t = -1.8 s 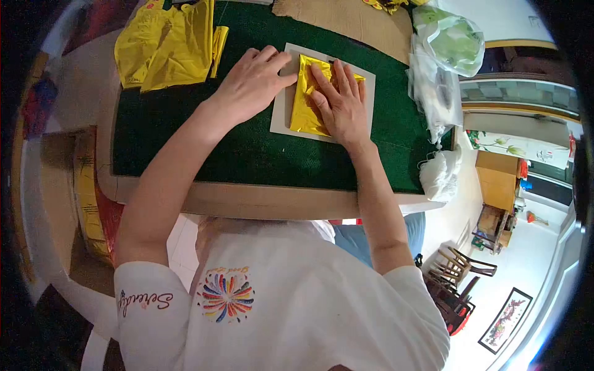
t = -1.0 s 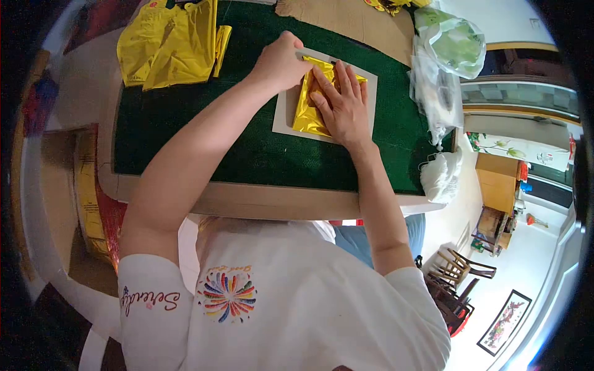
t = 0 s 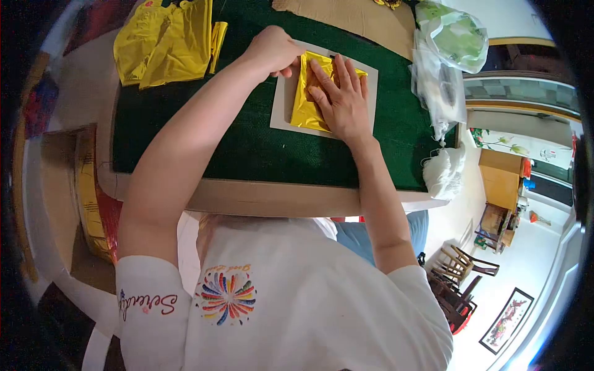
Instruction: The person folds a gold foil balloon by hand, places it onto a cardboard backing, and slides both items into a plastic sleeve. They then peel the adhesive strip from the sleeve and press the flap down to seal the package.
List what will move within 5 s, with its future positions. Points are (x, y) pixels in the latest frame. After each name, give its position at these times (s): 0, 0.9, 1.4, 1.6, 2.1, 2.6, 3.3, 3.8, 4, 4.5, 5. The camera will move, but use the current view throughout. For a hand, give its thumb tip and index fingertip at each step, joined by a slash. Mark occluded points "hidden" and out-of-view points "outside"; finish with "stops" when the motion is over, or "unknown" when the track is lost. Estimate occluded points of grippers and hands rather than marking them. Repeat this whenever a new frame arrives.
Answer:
left hand: (304, 50)/(299, 57) (299, 49)/(298, 44) (306, 81)/(310, 64) (302, 90)/(303, 64) (310, 91)/(307, 58) (291, 88)/(288, 53) (318, 88)/(314, 57) (314, 90)/(313, 57) (333, 82)/(334, 48) (340, 107)/(350, 76) (340, 107)/(347, 76)

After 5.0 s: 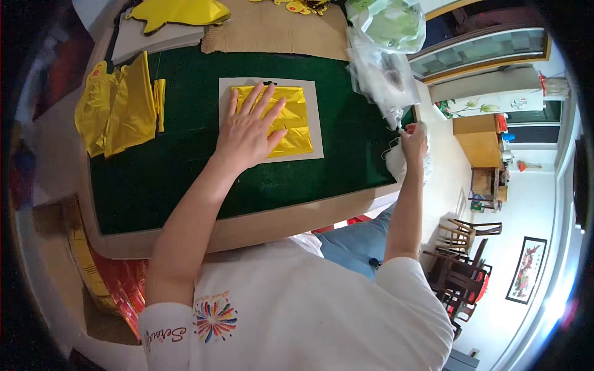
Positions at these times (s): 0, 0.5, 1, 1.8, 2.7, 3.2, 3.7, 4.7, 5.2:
small piece of adhesive tape: (401, 131) (340, 114) (307, 102) hidden hidden hidden hidden hidden hidden
right hand: (400, 129)/(407, 126) (348, 119)/(348, 114) (314, 103)/(314, 102) (310, 101)/(309, 93) (312, 102)/(306, 93) (309, 107)/(313, 90) (311, 113)/(307, 95) (306, 117)/(305, 105) (315, 119)/(314, 103)

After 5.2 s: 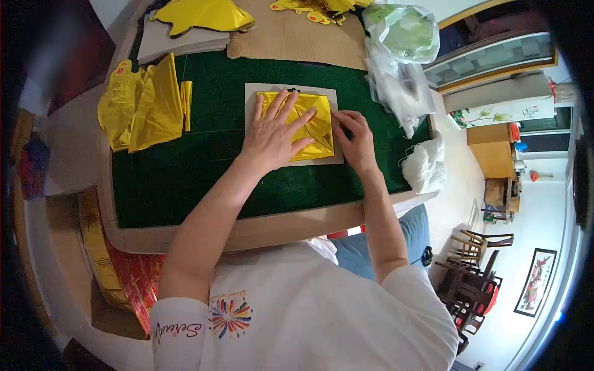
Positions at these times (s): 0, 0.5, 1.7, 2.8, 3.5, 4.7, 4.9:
left hand: (310, 140)/(314, 109) (308, 139)/(312, 110) (308, 140)/(312, 110) (305, 138)/(299, 99) unknown
right hand: (337, 127)/(336, 110) (329, 139)/(325, 123) (327, 123)/(324, 103) (310, 115)/(312, 94) (322, 120)/(328, 94) (324, 126)/(319, 109) (333, 122)/(330, 105)

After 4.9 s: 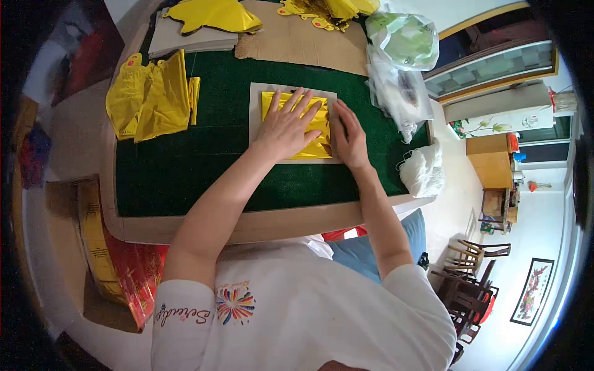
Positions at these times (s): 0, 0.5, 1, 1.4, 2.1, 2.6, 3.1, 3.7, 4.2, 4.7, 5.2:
right hand: (334, 123)/(331, 106) (339, 131)/(332, 113) (339, 138)/(331, 123) (341, 141)/(332, 126) (338, 130)/(331, 112) (338, 131)/(330, 116) (337, 132)/(330, 117) (338, 134)/(330, 119) (335, 136)/(329, 122) (337, 144)/(332, 131) (335, 148)/(329, 135)

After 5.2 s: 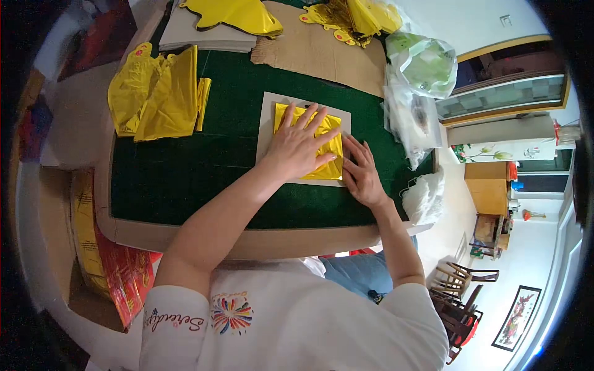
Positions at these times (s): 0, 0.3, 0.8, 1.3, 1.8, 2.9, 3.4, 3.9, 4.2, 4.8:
right hand: (345, 171)/(340, 157) (345, 173)/(340, 161) (344, 181)/(343, 168) (347, 180)/(342, 170) (358, 179)/(345, 165) (343, 134)/(342, 115) (339, 138)/(340, 119) stops

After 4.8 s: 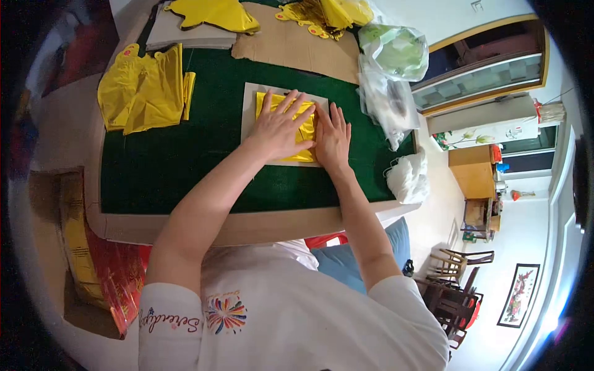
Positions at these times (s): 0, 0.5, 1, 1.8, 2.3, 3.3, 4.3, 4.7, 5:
clear plastic sleeve: hidden hidden hidden hidden (381, 101) (393, 88) (276, 55) (297, 41) outside
left hand: (310, 143)/(311, 106) (274, 161)/(279, 107) (275, 96)/(259, 62) (260, 82)/(249, 61) (254, 85)/(245, 64) (267, 75)/(258, 60) (244, 62)/(245, 64) (250, 55)/(250, 46) outside
right hand: (318, 121)/(319, 104) (319, 120)/(318, 104) (320, 121)/(318, 104) (332, 117)/(336, 100) (383, 109)/(392, 109) (399, 89)/(402, 88) (320, 75)/(322, 68) (354, 65)/(360, 59) (399, 23)/(397, 20)

